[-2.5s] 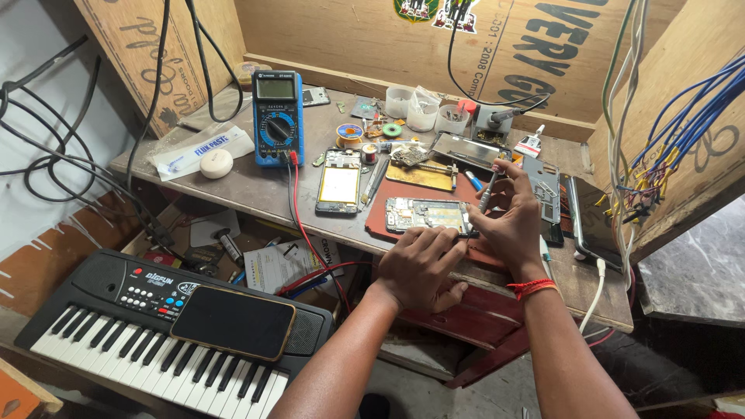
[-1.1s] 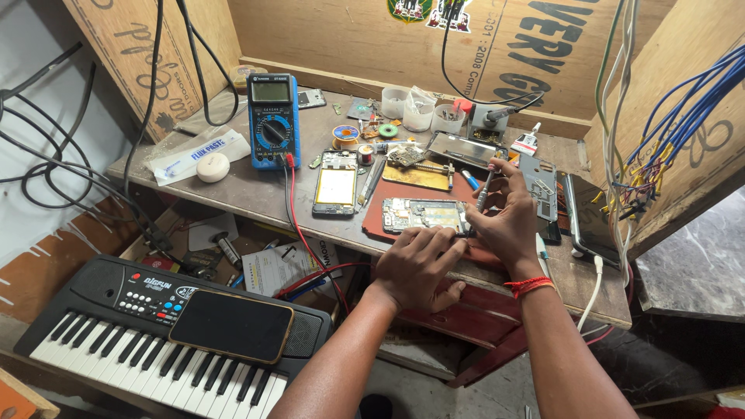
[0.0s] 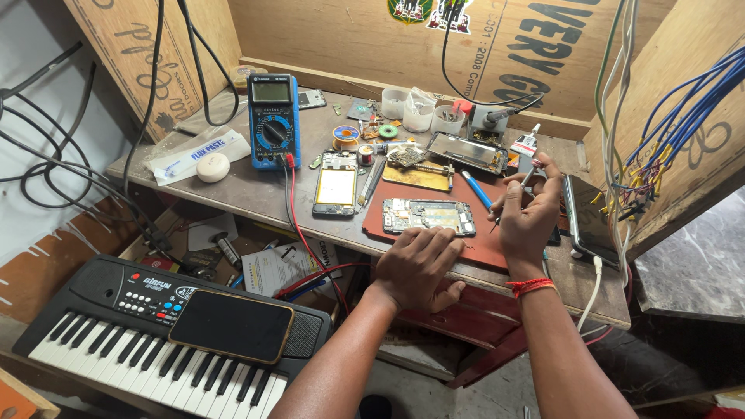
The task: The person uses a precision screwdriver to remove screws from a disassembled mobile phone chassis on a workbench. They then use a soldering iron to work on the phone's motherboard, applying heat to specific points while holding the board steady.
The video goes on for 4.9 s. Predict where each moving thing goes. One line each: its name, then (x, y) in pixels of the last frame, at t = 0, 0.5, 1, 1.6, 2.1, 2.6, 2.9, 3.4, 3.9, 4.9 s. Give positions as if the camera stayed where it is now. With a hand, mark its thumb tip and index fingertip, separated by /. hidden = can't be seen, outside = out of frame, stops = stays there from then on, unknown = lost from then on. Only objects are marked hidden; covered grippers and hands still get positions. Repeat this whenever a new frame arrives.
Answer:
silver precision screwdriver with pink cap: (519, 187) (520, 174) (482, 200) (475, 199) (471, 195) (481, 199) (482, 205) (482, 205) (463, 197) (440, 200)
small silver and black phone module: (463, 218) (463, 218) (463, 218) (463, 218) (463, 218) (463, 218) (465, 218) (465, 217) (449, 213) (434, 213)
right hand: (515, 182)/(538, 154) (516, 175)/(521, 158) (464, 218)/(477, 221) (464, 220)/(483, 224) (459, 218)/(485, 221) (482, 224)/(479, 216) (484, 236)/(480, 216) (477, 233)/(475, 208) (456, 224)/(458, 193) (434, 214)/(428, 197)

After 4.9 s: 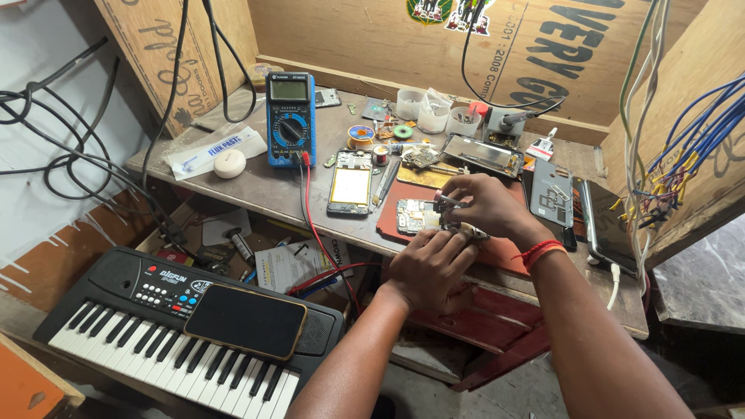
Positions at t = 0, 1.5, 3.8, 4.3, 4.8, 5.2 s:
silver precision screwdriver with pink cap: (453, 203) (504, 206) stops
right hand: (446, 216)/(441, 199) (491, 212)/(490, 208) (489, 208)/(494, 206) (487, 206)/(493, 206) (485, 209)/(490, 206) (493, 205)/(493, 206)

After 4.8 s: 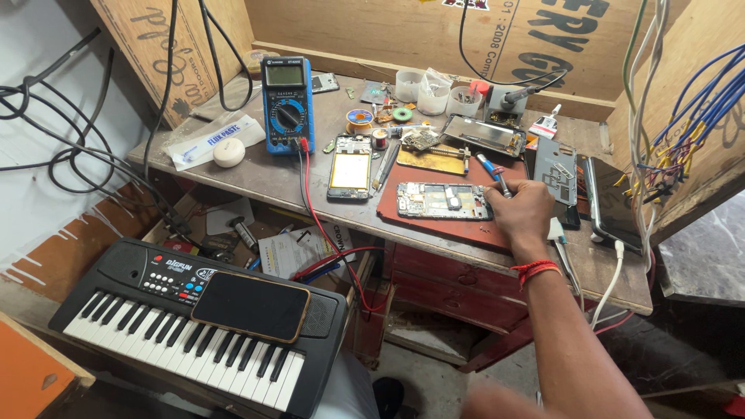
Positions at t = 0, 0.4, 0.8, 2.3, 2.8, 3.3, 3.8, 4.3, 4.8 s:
silver precision screwdriver with pink cap: (503, 185) (508, 184) (518, 183) hidden (514, 199) (501, 198) (498, 189) (490, 178) (502, 181)
left hand: (549, 360)/(578, 351) (450, 195)/(461, 180) (482, 230)/(473, 191) (479, 240)/(470, 186) (484, 238)/(464, 185) stops
right hand: (488, 190)/(494, 188) (497, 186)/(497, 187) (505, 183)/(505, 183) unknown

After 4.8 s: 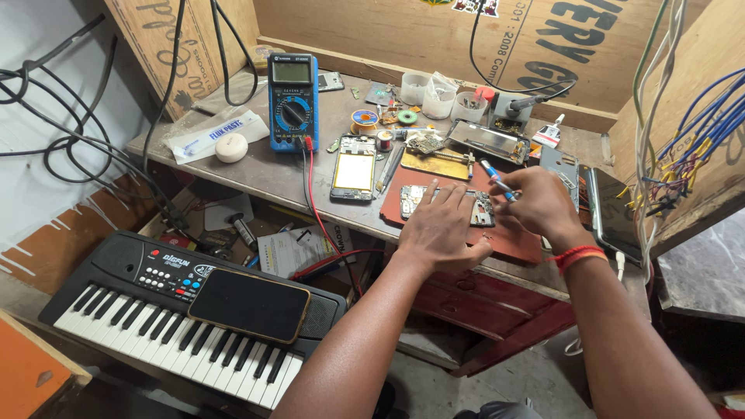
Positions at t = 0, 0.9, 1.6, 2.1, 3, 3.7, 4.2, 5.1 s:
silver precision screwdriver with pink cap: (503, 187) (526, 184) (537, 179) (526, 188) (544, 186) (492, 196) (473, 202) (491, 196)
left hand: (486, 244)/(467, 195) (484, 242)/(466, 193) (476, 239)/(470, 179) (443, 211)/(452, 171) (447, 218)/(436, 189) (438, 215)/(439, 173) (437, 212)/(436, 171) (445, 216)/(443, 184)
right hand: (498, 207)/(497, 192) (514, 176)/(515, 171) (523, 169)/(530, 167) (509, 166)/(509, 159) (526, 165)/(519, 172) (462, 202)/(476, 191) (451, 215)/(464, 198) (467, 204)/(484, 189)

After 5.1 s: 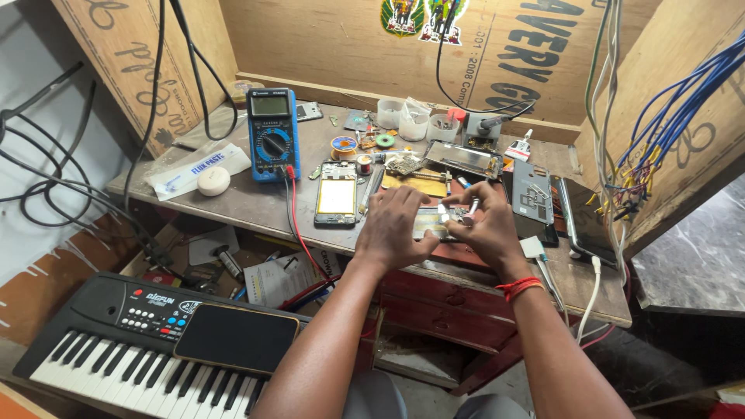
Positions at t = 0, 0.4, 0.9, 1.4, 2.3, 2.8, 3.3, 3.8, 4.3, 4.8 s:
silver precision screwdriver with pink cap: (471, 211) (514, 210) (503, 222) (496, 223) stops
small silver and black phone module: (443, 214) (477, 210) (468, 227) stops
left hand: (430, 233)/(425, 203) (439, 241)/(433, 205) (436, 237)/(426, 208) (436, 239)/(426, 209) (437, 238)/(426, 209) (438, 238)/(427, 207) (440, 240)/(427, 208) (440, 242)/(428, 218) stops
right hand: (450, 221)/(465, 205) (479, 216)/(501, 200) (472, 236)/(489, 218) (473, 237)/(487, 222) (471, 237)/(487, 224) (472, 237)/(488, 224) (471, 235)/(487, 225) (474, 236)/(487, 224) stops

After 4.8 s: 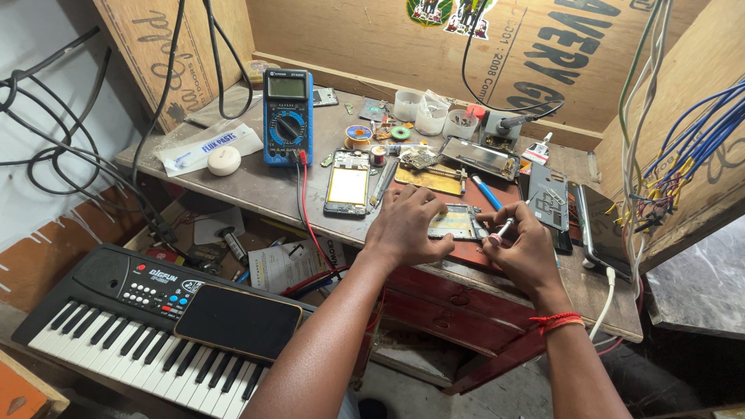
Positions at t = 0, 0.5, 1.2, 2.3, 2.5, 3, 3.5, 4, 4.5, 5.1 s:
silver precision screwdriver with pink cap: (502, 229) (499, 230) (513, 224) (501, 231) (511, 232) (499, 237) (499, 233) (534, 227) (535, 218) (525, 223)
left hand: (449, 240)/(438, 215) (449, 240)/(438, 215) (448, 240)/(437, 215) (462, 261)/(473, 225) (460, 261)/(470, 228) (460, 262)/(470, 229) (458, 258)/(472, 234) stops
right hand: (487, 240)/(498, 225) (482, 239)/(495, 225) (493, 229)/(506, 216) (500, 230)/(497, 224) (507, 230)/(505, 228) (493, 232)/(497, 233) (498, 230)/(497, 224) (536, 215)/(506, 213) (520, 213)/(514, 217) (513, 217)/(510, 227)

